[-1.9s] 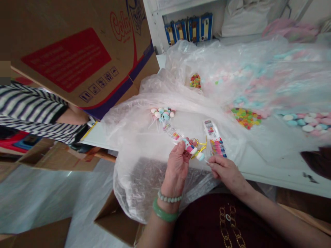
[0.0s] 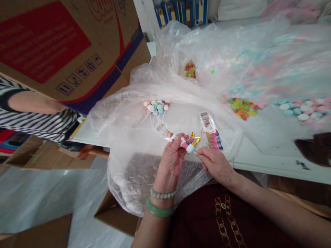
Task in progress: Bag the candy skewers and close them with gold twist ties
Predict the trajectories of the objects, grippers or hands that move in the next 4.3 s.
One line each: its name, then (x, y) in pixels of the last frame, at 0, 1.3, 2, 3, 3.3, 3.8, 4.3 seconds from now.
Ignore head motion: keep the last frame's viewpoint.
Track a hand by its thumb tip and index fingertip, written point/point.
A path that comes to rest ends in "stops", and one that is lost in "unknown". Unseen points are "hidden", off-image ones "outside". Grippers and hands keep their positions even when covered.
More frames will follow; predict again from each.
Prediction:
marshmallow candy skewer with blue ends: (184, 144) (185, 145) (183, 137) (179, 137) (178, 137) (180, 130) (185, 126)
clear printed candy bag: (172, 136) (174, 137) (183, 137) (179, 136) (178, 137) (180, 128) (185, 124)
left hand: (181, 135)/(183, 135) (177, 134)/(181, 134) (190, 137)/(194, 139) (190, 138)/(195, 140) (192, 137)/(198, 137) (195, 143)/(196, 151) (184, 139)/(185, 143)
right hand: (198, 156)/(199, 162) (199, 160)/(201, 161) (201, 154)/(202, 160) (198, 152)/(192, 152) (193, 147)/(191, 150) (198, 140)/(196, 136) (206, 125)/(204, 128)

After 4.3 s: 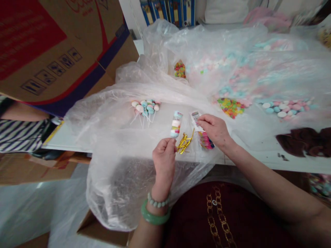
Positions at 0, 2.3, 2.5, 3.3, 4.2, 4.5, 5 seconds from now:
marshmallow candy skewer with blue ends: (176, 126) hidden hidden (193, 161) (185, 185) (187, 161) (137, 204)
clear printed candy bag: (176, 125) hidden hidden (192, 161) (184, 186) (187, 161) (139, 203)
gold twist tie: (193, 132) (177, 147) (186, 129) hidden (187, 160) (175, 173) (153, 196)
right hand: (197, 124)/(196, 127) (189, 171)/(192, 175) (189, 133)/(189, 137) (198, 164)/(201, 168) (196, 173)/(193, 173) (184, 170)/(192, 173) (179, 170)/(183, 178)

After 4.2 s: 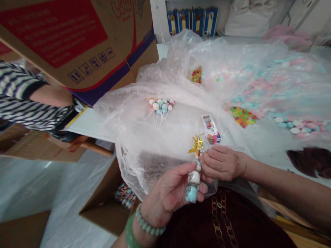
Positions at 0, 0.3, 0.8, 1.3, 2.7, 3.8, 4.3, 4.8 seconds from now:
marshmallow candy skewer with blue ends: (194, 181) (199, 160) (150, 190) hidden hidden hidden hidden hidden
clear printed candy bag: (193, 182) (198, 159) (151, 189) hidden hidden hidden hidden hidden
gold twist tie: (198, 158) (186, 168) (164, 186) hidden hidden hidden hidden hidden
clear printed candy bag: hidden hidden hidden (211, 124) (157, 145) (146, 120) (131, 82) (151, 100)
marshmallow candy skewer with pink tip: hidden hidden hidden hidden (159, 109) (187, 123) (179, 89) (174, 95)
left hand: (195, 161)/(204, 174) (190, 168)/(197, 157) unknown
right hand: (205, 173)/(202, 172) (195, 167)/(202, 171) (189, 166)/(192, 174) (217, 131)/(217, 127) (161, 114)/(162, 114) (201, 134)/(204, 140) (188, 96)/(189, 99) (187, 103)/(188, 106)

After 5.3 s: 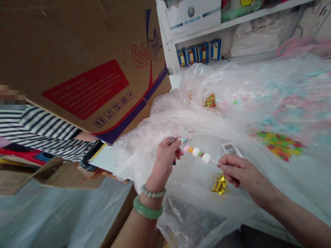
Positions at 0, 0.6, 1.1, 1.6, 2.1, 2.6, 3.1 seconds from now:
clear printed candy bag: (177, 145) (194, 165) (190, 162) (196, 164) (199, 167) (206, 167) (192, 162)
marshmallow candy skewer with pink tip: (198, 153) (209, 170) (209, 170) (210, 173) (220, 156) (229, 153) (228, 163)
left hand: (181, 140)/(180, 143) (201, 159)/(200, 157) (197, 155)/(202, 156) (206, 159)/(206, 159) (192, 152)/(201, 152) (219, 170)/(218, 164) (197, 158)/(197, 163)
right hand: (219, 165)/(222, 172) (224, 187)/(227, 199) (223, 186)/(227, 196) (222, 187)/(225, 196) (222, 181)/(225, 178) (229, 174)/(236, 180) (239, 184)/(245, 199)

